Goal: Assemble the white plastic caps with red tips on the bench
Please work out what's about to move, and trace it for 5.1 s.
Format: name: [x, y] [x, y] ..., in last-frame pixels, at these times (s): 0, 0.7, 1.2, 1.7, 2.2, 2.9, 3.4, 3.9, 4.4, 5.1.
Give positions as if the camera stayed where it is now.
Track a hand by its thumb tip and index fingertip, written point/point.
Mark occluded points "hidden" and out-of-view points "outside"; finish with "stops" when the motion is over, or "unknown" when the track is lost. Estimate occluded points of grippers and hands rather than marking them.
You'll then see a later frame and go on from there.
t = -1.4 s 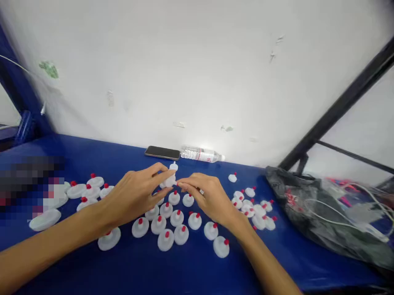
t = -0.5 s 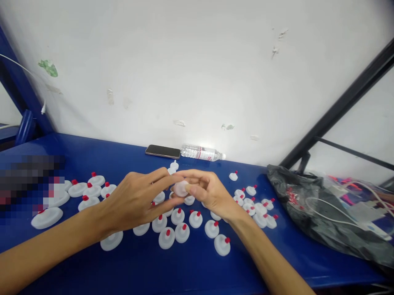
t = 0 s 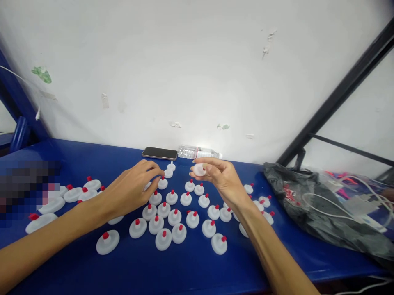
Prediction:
white plastic cap: [199, 170] [208, 164] [213, 166] [192, 178] [181, 181] [180, 182] [178, 185] [176, 186] [204, 163] [214, 191]
small red tip: hidden hidden hidden hidden [172, 183] hidden hidden hidden [197, 161] hidden
left hand: [160, 177]/[164, 179] [160, 179]/[163, 180] [161, 179]/[165, 181] [170, 184]/[179, 177] [172, 186]/[172, 184] [165, 183]/[165, 188] [148, 182]/[161, 191] [141, 185]/[159, 194] [166, 181]/[171, 174] [169, 181]/[175, 176]
right hand: [200, 163]/[194, 163] [209, 153]/[204, 158] [216, 149]/[217, 168] [180, 175]/[185, 184] [175, 181]/[167, 178] [172, 192]/[169, 174] [170, 194]/[168, 176] [165, 193]/[165, 181] [199, 165]/[196, 158] [208, 183]/[211, 187]

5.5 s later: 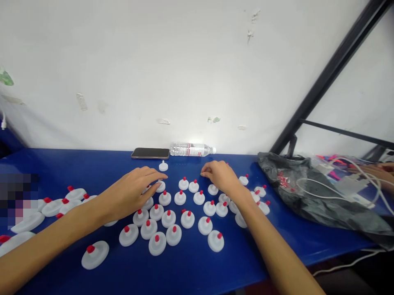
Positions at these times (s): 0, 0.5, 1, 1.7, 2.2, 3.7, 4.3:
white plastic cap: hidden [160, 188] [152, 174] [152, 183] [151, 192] [178, 181] [199, 173]
small red tip: [197, 170] [192, 164] [188, 158] [163, 178] hidden hidden hidden
left hand: [162, 184]/[167, 180] [162, 184]/[163, 185] [162, 176]/[165, 171] [168, 196]/[169, 170] [170, 197]/[171, 181] [159, 189]/[170, 168] [164, 199]/[175, 198]
right hand: [204, 173]/[201, 175] [207, 176]/[203, 179] [191, 161]/[187, 161] [164, 183]/[165, 180] [162, 196]/[149, 189] [169, 194]/[171, 188] [193, 160]/[196, 170]

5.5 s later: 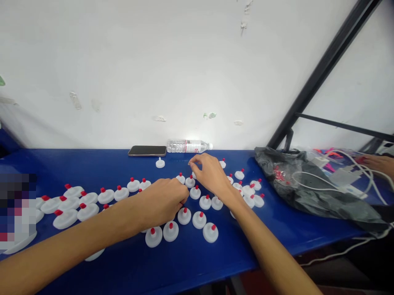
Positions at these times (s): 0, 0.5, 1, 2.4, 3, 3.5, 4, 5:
white plastic cap: [160, 163] [160, 163] [160, 163] [159, 174] [153, 177] [149, 177] [145, 178] [166, 176]
left hand: [173, 201]/[173, 213] [156, 170]/[162, 171] [136, 158]/[138, 160] [148, 174]/[148, 174] [146, 170]/[132, 163] [141, 178]/[134, 170] [142, 181]/[141, 178] [132, 175]/[144, 174]
right hand: [192, 163]/[189, 165] [164, 167]/[164, 160] [153, 164]/[154, 158] [144, 178]/[142, 167] [137, 189]/[134, 171] [134, 170]/[129, 169] [124, 188]/[127, 178] [165, 166]/[165, 169]

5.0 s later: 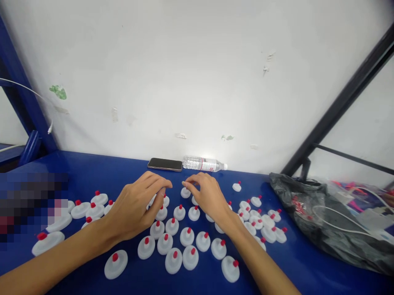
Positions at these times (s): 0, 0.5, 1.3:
right hand: [185, 182]/[184, 186] [190, 176]/[189, 184] [205, 165]/[205, 177]

